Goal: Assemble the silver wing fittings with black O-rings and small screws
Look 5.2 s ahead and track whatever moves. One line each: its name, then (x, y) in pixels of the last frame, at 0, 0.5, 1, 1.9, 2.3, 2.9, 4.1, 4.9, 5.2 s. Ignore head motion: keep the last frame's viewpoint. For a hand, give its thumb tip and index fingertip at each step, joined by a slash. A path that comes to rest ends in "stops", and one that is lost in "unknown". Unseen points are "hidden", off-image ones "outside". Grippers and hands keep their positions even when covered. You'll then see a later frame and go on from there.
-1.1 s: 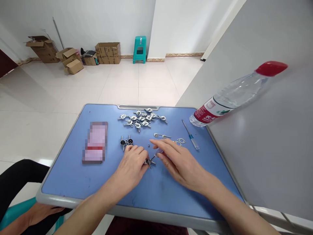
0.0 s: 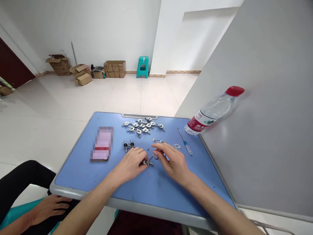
right hand: (156, 151)/(150, 148) (153, 158)/(145, 158) (153, 157)/(145, 156) (152, 159)/(139, 152) (153, 156)/(143, 152) (151, 156)/(145, 158) (155, 157)/(145, 153) (154, 156)/(146, 160) (153, 158)/(145, 161)

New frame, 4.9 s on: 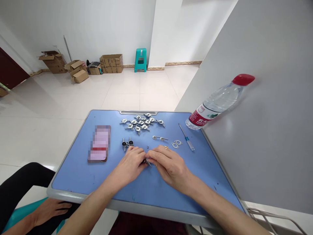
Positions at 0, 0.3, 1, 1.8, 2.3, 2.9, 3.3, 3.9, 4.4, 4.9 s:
silver wing fitting, assembled: (146, 161) (146, 163) (148, 162) (149, 162) (150, 164) (127, 131) stops
silver wing fitting with dark center: (124, 144) (124, 144) (124, 144) (124, 144) (124, 144) (124, 144) (124, 144) (122, 145) (129, 166) (131, 169)
left hand: (147, 159)/(146, 166) (147, 159)/(146, 167) (145, 162)/(146, 164) (146, 163)/(149, 163) (146, 162)/(149, 165) (124, 135)/(127, 135) (121, 133)/(126, 132) (116, 143)/(126, 143) (122, 161)/(130, 164) (130, 174)/(129, 168)
right hand: (154, 157)/(145, 161) (153, 158)/(144, 162) (160, 151)/(153, 153) (157, 155)/(150, 159) (155, 157)/(149, 162) (163, 144)/(157, 141) (164, 143)/(158, 142) (165, 142)/(159, 141) (164, 143)/(158, 142) (164, 145)/(159, 143)

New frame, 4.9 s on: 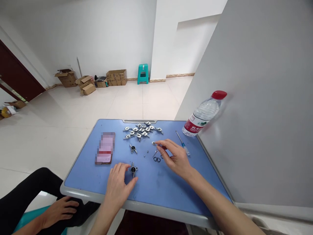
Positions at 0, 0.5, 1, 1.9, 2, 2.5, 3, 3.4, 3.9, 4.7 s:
silver wing fitting with dark center: (133, 170) (141, 164) stops
metal pin with round white head: (154, 143) (155, 142) (155, 143) (154, 142) (154, 142) (145, 160) (143, 163) (143, 164) (143, 164) hidden
left hand: (132, 175)/(131, 169) (135, 165)/(142, 162) (136, 165)/(142, 158) (137, 165)/(142, 162) (136, 165)/(142, 163) (137, 166)/(142, 164) (138, 166)/(143, 165) stops
right hand: (159, 147)/(155, 145) (161, 145)/(156, 143) (162, 143)/(158, 141) (157, 142)/(156, 140) (158, 142)/(157, 143) (151, 157)/(149, 160) (149, 159)/(147, 163) (152, 159)/(146, 162) (148, 160)/(146, 162) (160, 158)/(158, 157)

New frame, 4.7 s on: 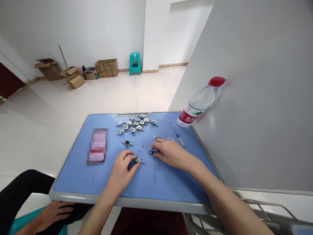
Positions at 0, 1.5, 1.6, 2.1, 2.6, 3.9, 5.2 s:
black O-ring: (151, 152) (159, 134) (154, 138) (142, 148) (168, 125) (165, 125) (163, 127)
left hand: (136, 163)/(137, 161) (133, 162)/(137, 159) (133, 162)/(137, 159) (133, 162)/(137, 159) (131, 159)/(135, 159) (128, 156)/(124, 165) (121, 143)/(128, 138)
right hand: (156, 152)/(154, 151) (162, 135)/(159, 136) (158, 138)/(155, 140) (146, 147)/(144, 150) (171, 127)/(170, 130) (168, 126)/(167, 129) (166, 128)/(165, 131)

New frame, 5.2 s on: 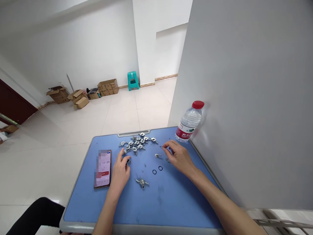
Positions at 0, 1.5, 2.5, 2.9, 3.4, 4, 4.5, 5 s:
black O-ring: (161, 147) (154, 171) (142, 174) (142, 179) hidden hidden hidden hidden
left hand: (125, 164)/(131, 159) (128, 169)/(134, 172) (142, 186)/(142, 181) (142, 185)/(142, 180) (142, 183)/(142, 180) (141, 180)/(142, 179) (140, 179)/(140, 177) (133, 173)/(134, 174)
right hand: (164, 148)/(163, 151) (158, 170)/(156, 174) (147, 172)/(144, 175) (147, 178)/(145, 181) (150, 173)/(150, 176) (159, 163)/(158, 166) (171, 159)/(169, 159) (172, 162)/(171, 161)

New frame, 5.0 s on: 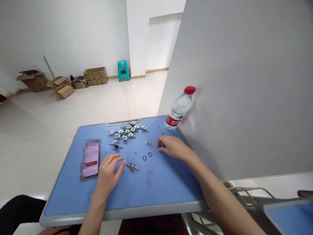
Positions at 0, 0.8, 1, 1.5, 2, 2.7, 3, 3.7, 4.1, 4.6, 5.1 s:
flat silver oval washer: (159, 146) (158, 145) (155, 144) (130, 161) (128, 161) (129, 163) (126, 165) (132, 157) (132, 163) (133, 166) (132, 166)
left hand: (123, 161)/(124, 161) (124, 161)/(125, 161) (124, 161)/(126, 160) (128, 164)/(131, 170) (126, 163)/(126, 172) (129, 164)/(128, 172) (125, 162)/(124, 173) (131, 169)/(129, 163) (131, 169)/(129, 166) (133, 169)/(132, 164) (132, 168)/(132, 164)
right hand: (161, 148)/(159, 147) (161, 146)/(159, 147) (157, 146)/(157, 148) (130, 161)/(129, 165) (133, 161)/(131, 163) (132, 162)/(133, 166) (131, 166)/(129, 164) (137, 155)/(134, 157) (136, 160)/(134, 165) (142, 158)/(139, 161) (147, 139)/(146, 145)

